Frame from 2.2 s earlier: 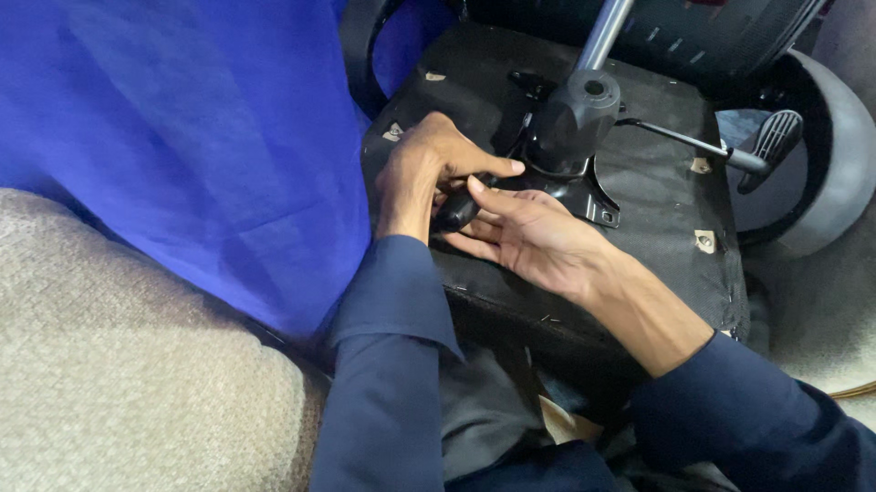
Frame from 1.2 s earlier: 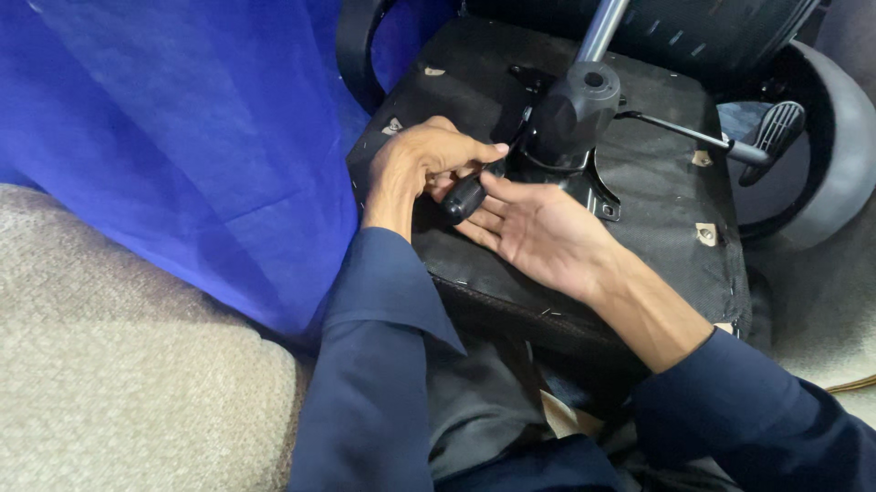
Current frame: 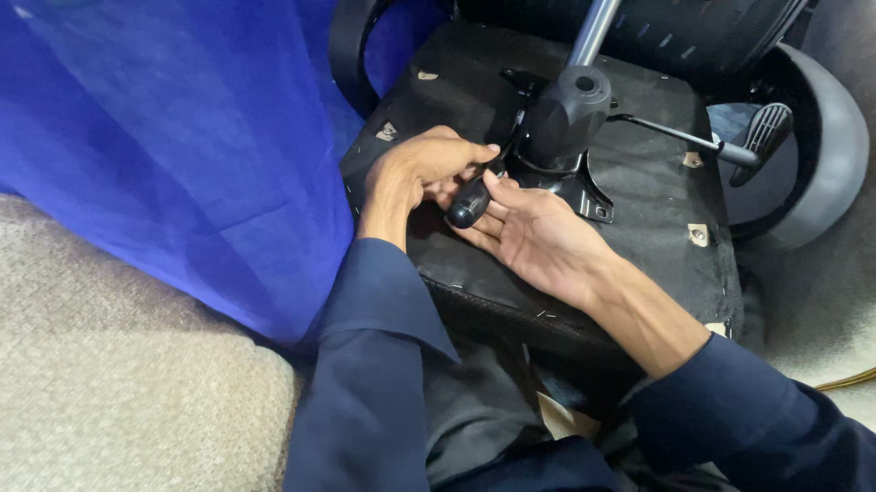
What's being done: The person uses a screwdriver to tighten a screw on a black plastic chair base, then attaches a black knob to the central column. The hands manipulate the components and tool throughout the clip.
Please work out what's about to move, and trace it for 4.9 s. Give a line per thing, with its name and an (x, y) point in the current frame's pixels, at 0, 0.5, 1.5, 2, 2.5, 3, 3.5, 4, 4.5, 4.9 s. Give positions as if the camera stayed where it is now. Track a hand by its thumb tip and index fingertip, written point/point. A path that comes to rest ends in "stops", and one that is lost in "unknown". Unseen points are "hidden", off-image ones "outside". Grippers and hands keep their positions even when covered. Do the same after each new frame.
black-handled screwdriver: (469, 202) (465, 206) (478, 206) (471, 213) (468, 205) (473, 204) (471, 214) (473, 215) (471, 219) (472, 225)
left hand: (505, 145)/(477, 177) (504, 155)/(474, 184) (507, 155)/(477, 183) (509, 162)/(491, 188) (511, 150)/(499, 183) (506, 149)/(505, 172) (508, 156)/(496, 177) (502, 161)/(494, 186) (511, 172)/(498, 180) (499, 167)/(508, 190)
right hand: (491, 169)/(457, 182) (485, 178)/(450, 187) (502, 165)/(463, 189) (479, 177)/(453, 196) (484, 188)/(464, 198) (482, 169)/(471, 197) (485, 183)/(465, 200) (491, 198)/(464, 200) (486, 192)/(467, 205) (489, 201)/(460, 204)

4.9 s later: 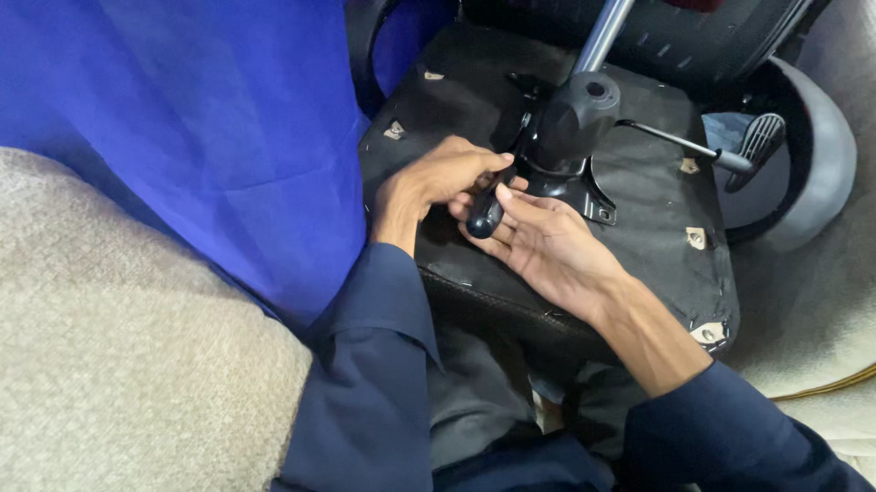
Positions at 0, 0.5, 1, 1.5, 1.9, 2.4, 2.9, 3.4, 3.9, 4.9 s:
left hand: (515, 157)/(521, 182) (524, 157)/(512, 175) (525, 157)/(506, 173) (532, 164)/(509, 181) (532, 164)/(478, 169) (519, 149)/(482, 182) (506, 150)/(486, 180) (511, 155)/(491, 182) (528, 171)/(499, 189) (509, 156)/(498, 192)
right hand: (509, 186)/(478, 189) (526, 171)/(479, 183) (510, 167)/(478, 193) (499, 187)/(482, 199) (501, 184)/(488, 197) (508, 189)/(486, 196) (506, 188)/(485, 197) (517, 178)/(481, 192) (498, 186)/(485, 209) (515, 179)/(477, 202)

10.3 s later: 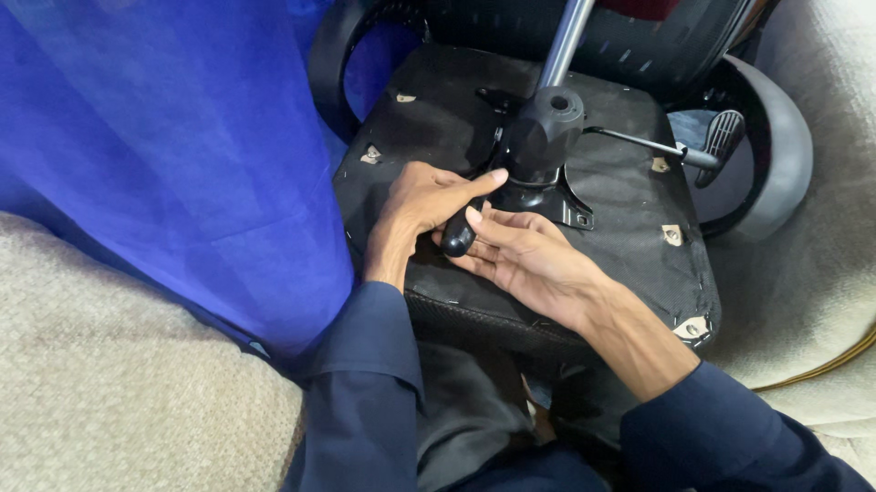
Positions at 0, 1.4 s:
left hand: (493, 180)/(469, 197) (478, 169)/(471, 196)

